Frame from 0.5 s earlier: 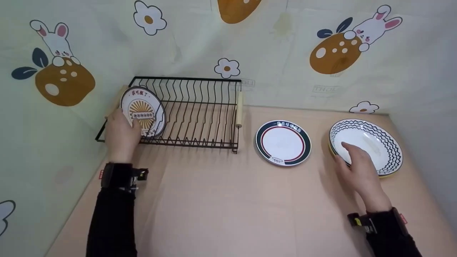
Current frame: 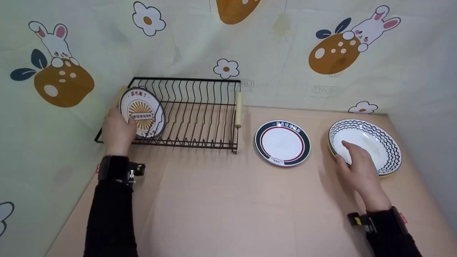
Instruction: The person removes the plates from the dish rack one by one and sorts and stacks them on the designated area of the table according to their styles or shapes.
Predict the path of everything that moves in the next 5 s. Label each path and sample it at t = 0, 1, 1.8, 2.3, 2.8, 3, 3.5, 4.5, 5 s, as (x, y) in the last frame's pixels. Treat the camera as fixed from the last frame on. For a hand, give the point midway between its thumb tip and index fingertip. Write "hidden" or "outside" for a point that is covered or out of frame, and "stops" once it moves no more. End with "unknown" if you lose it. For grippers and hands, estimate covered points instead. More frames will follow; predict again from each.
white plate with yellow sunburst pattern: (141, 114) (141, 113) (141, 113) (133, 104) (134, 96) (139, 95) (156, 96) (208, 109) (235, 118)
left hand: (121, 116) (120, 119) (121, 119) (114, 114) (115, 110) (119, 111) (136, 112) (182, 122) (207, 127)
right hand: (337, 151) (328, 144) (312, 141) (308, 140) (304, 141) (303, 140) (300, 141) (294, 142) (286, 142)

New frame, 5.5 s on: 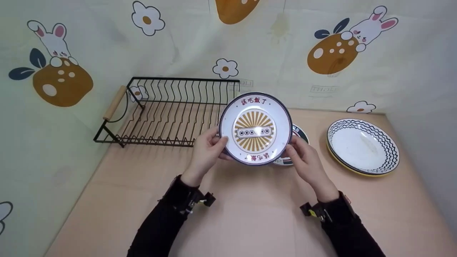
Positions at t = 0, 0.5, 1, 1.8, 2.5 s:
white plate with yellow sunburst pattern: (255, 129) (265, 134) (277, 134) (287, 140) hidden
left hand: (225, 135) (236, 143) (233, 145) (221, 149) unknown
right hand: (282, 145) (290, 147) (301, 146) (309, 151) unknown

